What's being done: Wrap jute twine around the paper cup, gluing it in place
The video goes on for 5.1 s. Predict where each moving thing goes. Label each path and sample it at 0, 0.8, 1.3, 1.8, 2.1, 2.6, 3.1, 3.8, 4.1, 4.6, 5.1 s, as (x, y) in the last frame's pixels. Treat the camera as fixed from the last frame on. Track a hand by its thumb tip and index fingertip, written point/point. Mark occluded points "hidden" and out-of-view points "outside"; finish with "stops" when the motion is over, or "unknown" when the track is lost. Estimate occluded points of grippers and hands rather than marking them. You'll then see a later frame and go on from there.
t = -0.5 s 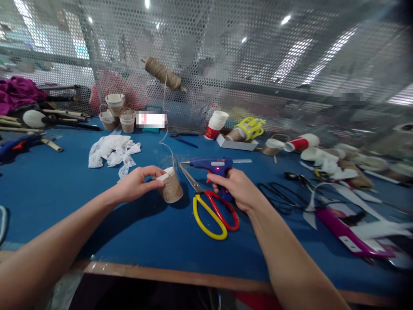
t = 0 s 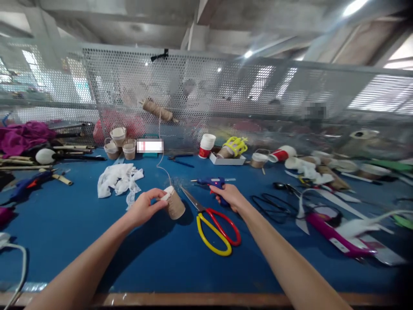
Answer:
twine-wrapped paper cup: (174, 203) (182, 216) (182, 227) (178, 222) (173, 220) (174, 221) (174, 222) (175, 225) stops
jute twine strand: (159, 164) (159, 164) (170, 170) (166, 168) stops
left hand: (167, 201)/(164, 206) (174, 211)/(169, 216) (175, 216)/(169, 224) (172, 214)/(166, 219) (170, 210)/(166, 216) (169, 211)/(166, 216) (169, 211)/(166, 216) (167, 213)/(168, 213) (172, 222)/(172, 216) (173, 216)/(169, 217) (172, 218)/(169, 217)
right hand: (209, 187)/(210, 187) (198, 184)/(194, 186) (183, 191)/(179, 204) (182, 197)/(186, 205) (182, 202)/(189, 208) (183, 205)/(188, 210) (181, 206)/(186, 211) (183, 207)/(185, 211) (180, 212)/(182, 215) (180, 209)/(180, 207) (179, 212)/(180, 216)

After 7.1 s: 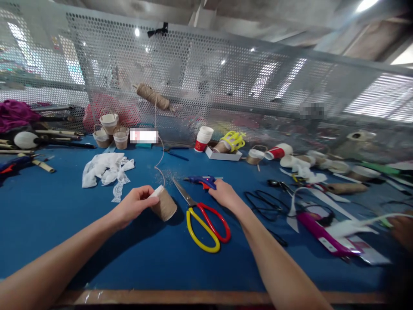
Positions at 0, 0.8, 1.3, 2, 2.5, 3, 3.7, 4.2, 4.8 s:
blue hot glue gun: (205, 182) (199, 197) (198, 201) (199, 203) (200, 202) (203, 199) (200, 203) (202, 199) (203, 197)
left hand: (162, 197)/(153, 202) (161, 199)/(156, 203) (160, 199)/(156, 203) (160, 201)/(162, 191) stops
right hand: (206, 187)/(207, 184) (190, 206)/(192, 213) (189, 207)/(193, 216) (193, 211)/(186, 212) (192, 210)/(192, 217) (194, 208)/(198, 218) (191, 209)/(188, 216) (193, 207)/(194, 215) (193, 209)/(200, 217)

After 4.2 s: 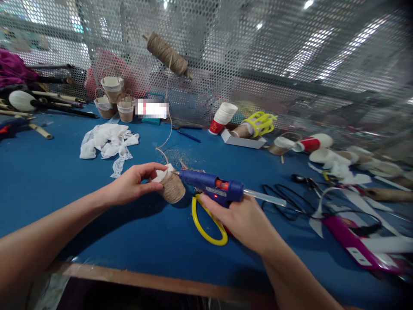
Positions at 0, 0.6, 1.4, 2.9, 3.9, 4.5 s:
blue hot glue gun: (217, 187) (218, 185) (217, 187) (217, 186) (209, 195) (216, 185)
right hand: (204, 195)/(203, 203) (203, 196)/(210, 206) (204, 196)/(204, 204) (206, 196)/(199, 196) (198, 199)/(195, 208) (209, 197)/(201, 199)

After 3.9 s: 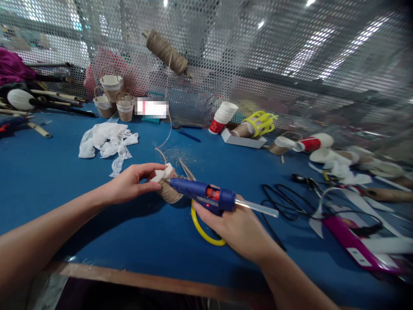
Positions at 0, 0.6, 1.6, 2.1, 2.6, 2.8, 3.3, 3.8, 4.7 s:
twine-wrapped paper cup: (169, 186) (170, 184) (170, 184) (171, 186) (170, 194) (169, 195) (171, 196) (172, 198) (169, 200)
blue hot glue gun: (208, 195) (215, 185) (215, 166) (223, 171) stops
jute twine strand: (171, 131) (171, 131) (171, 131) (171, 126) (183, 130) (179, 129) (181, 127) (181, 126) (178, 127)
left hand: (162, 185)/(170, 170) (161, 186)/(168, 170) (160, 185)/(168, 170) (161, 187)/(169, 171) (164, 189)/(168, 187) (164, 189)/(168, 186) (165, 189)/(166, 188) (163, 190)/(163, 188) (165, 198)/(167, 186)
right hand: (198, 198)/(194, 208) (209, 197)/(200, 199) (216, 166)/(220, 176) (163, 154)/(162, 161) (183, 167)/(188, 174) (186, 168)/(190, 176) (185, 170)/(189, 180) (186, 171)/(185, 175) (177, 186)/(186, 191)

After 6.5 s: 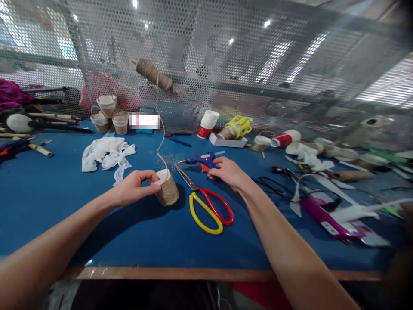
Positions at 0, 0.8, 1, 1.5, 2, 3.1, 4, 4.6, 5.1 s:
blue hot glue gun: (205, 161) (201, 179) (200, 181) (202, 182) (202, 182) (201, 183) (205, 176) (200, 184) (205, 175)
right hand: (207, 171)/(208, 169) (192, 191)/(198, 202) (193, 192)/(191, 195) (192, 194)/(189, 196) (195, 194)/(190, 195) (193, 193)/(195, 203) (194, 187)/(200, 193) (192, 194)/(200, 205) (194, 185)/(206, 197)

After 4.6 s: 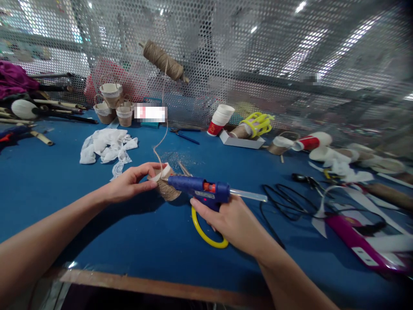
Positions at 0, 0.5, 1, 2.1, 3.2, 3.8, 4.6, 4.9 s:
twine-wrapped paper cup: (167, 185) (167, 183) (167, 183) (166, 183) (167, 183) (168, 183) (168, 186) (170, 193)
blue hot glue gun: (204, 189) (211, 179) (211, 179) (201, 193) (207, 178) (207, 175) (219, 165) (205, 162)
right hand: (194, 199)/(203, 214) (197, 189)/(210, 204) (196, 188)/(209, 200) (192, 199)/(194, 207) (196, 187)/(203, 198) (195, 184)/(208, 201) (214, 168)/(220, 176) (205, 161)/(202, 164)

